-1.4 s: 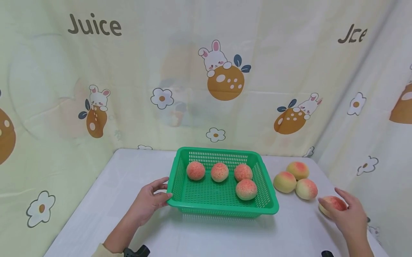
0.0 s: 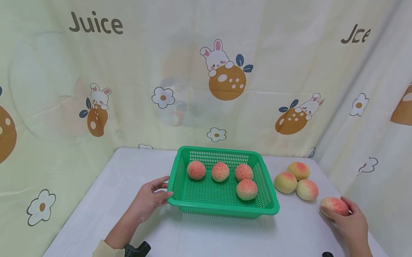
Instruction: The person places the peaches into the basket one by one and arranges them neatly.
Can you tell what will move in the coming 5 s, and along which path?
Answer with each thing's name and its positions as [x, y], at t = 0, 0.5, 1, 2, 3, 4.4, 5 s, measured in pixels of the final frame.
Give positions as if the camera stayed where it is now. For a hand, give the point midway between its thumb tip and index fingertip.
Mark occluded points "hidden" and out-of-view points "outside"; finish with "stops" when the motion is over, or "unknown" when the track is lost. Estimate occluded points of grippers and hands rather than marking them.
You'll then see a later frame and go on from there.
pink speckled peach: [334, 208] [327, 203] [318, 198] [298, 187] [269, 180] [239, 175] [224, 175]
right hand: [336, 198] [330, 194] [320, 189] [301, 180] [275, 174] [244, 169] [229, 170]

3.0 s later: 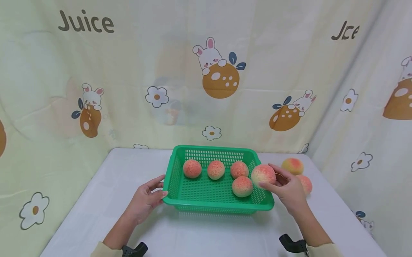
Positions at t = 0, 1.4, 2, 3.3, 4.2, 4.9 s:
pink speckled peach: [263, 176] [233, 172] [219, 173] [193, 175] [186, 180] [186, 183]
right hand: [270, 171] [239, 167] [224, 168] [198, 170] [191, 175] [192, 176]

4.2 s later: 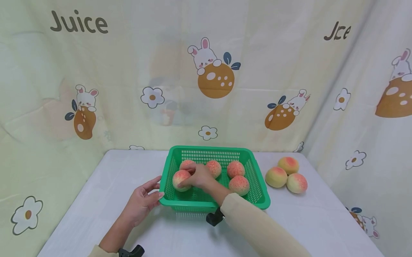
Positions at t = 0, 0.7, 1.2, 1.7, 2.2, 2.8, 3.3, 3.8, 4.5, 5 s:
right hand: [187, 176] [189, 176] [190, 176] [190, 178] [191, 177] [201, 171] [217, 167] [233, 167] [253, 171] [271, 170]

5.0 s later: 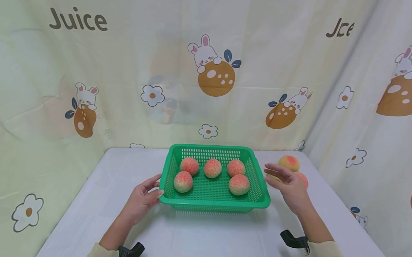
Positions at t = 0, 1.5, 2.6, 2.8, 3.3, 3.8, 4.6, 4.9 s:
pale yellow peach with pink blush: [299, 181] [299, 181] [297, 182] [297, 183] [298, 184] [300, 186] [295, 182] [287, 181]
right hand: [271, 169] [305, 172] [299, 175] [299, 176] [300, 177] [302, 178] [299, 175] [293, 174]

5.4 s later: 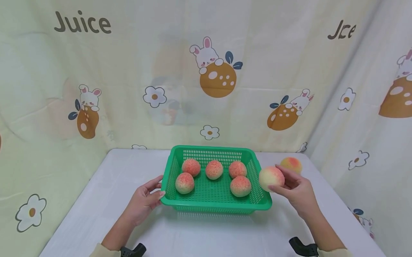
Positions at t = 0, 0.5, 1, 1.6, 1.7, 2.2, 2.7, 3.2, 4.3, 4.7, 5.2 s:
pale yellow peach with pink blush: [272, 179] [253, 176] [239, 174] [228, 174] [227, 174] [220, 175] [218, 176] [216, 178] [213, 185] stops
right hand: [277, 173] [259, 171] [244, 170] [234, 168] [232, 168] [225, 169] [222, 169] [221, 173] [217, 181] stops

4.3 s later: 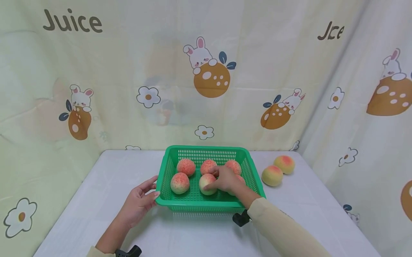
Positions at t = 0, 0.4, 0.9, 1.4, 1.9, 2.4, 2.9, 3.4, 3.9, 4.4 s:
right hand: [212, 180] [212, 180] [213, 181] [213, 181] [213, 182] [214, 177] [222, 172] [236, 167] [254, 164] [276, 162]

